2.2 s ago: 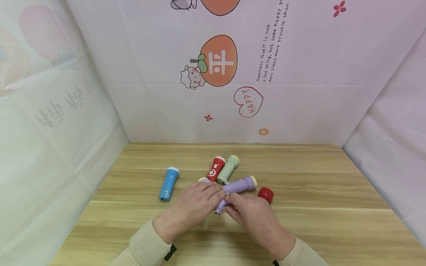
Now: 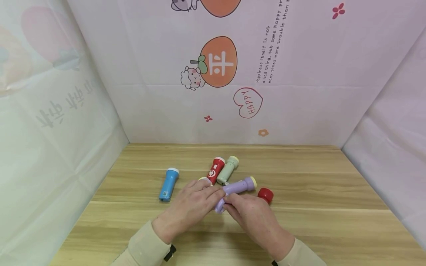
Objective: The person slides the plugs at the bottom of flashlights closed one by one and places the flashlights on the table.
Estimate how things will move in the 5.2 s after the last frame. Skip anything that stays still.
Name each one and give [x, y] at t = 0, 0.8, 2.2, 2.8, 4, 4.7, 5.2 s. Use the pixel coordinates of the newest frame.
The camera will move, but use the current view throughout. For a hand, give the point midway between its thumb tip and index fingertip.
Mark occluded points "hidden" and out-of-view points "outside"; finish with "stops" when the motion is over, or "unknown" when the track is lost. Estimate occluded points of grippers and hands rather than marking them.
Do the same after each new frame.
purple flashlight with yellow rim: [213, 193] [211, 191] [211, 191] [197, 187] [191, 183] stops
left hand: [224, 197] [221, 196] [224, 197] [211, 197] [201, 191] [196, 192] [195, 192]
right hand: [229, 205] [228, 205] [225, 209] [238, 199] [244, 198] [243, 198] [245, 194]

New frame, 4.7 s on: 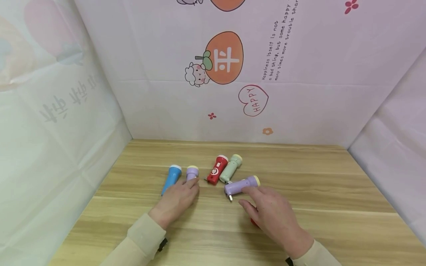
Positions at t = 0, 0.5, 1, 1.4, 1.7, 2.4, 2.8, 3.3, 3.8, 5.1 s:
left hand: [198, 191] [197, 191] [198, 191] [197, 191] [203, 190] [219, 175] [225, 177] [224, 178] [223, 176] [221, 172]
right hand: [247, 198] [249, 194] [253, 193] [254, 192] [255, 192] [258, 192] stops

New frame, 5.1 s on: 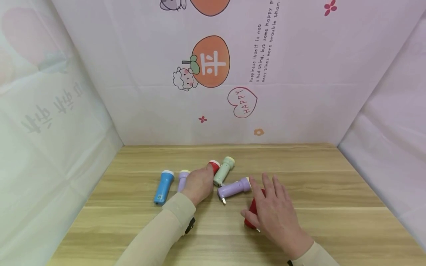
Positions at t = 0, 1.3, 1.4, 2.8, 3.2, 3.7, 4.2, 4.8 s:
red flashlight with white rim and emblem: [209, 174] [212, 171] [213, 171] [220, 177] [221, 178] stops
left hand: [213, 174] [215, 171] [216, 170] [225, 175] [229, 180] [232, 182] [233, 179] [229, 175]
right hand: [251, 196] [250, 195] [249, 195] [235, 191] [232, 193] [230, 192] [232, 193] [233, 196]

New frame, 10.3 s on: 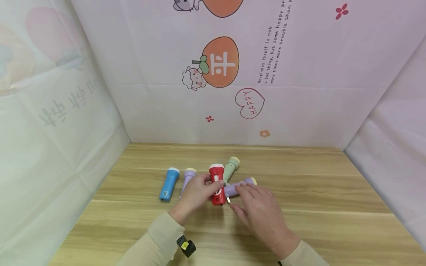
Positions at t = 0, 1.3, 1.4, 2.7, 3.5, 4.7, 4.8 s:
red flashlight with white rim and emblem: [218, 184] [209, 187] [209, 188] [206, 187] [207, 187] hidden hidden
left hand: [224, 183] [213, 184] [213, 185] [212, 186] [212, 182] [229, 171] [229, 171]
right hand: [238, 197] [247, 194] [247, 194] [246, 194] [247, 195] stops

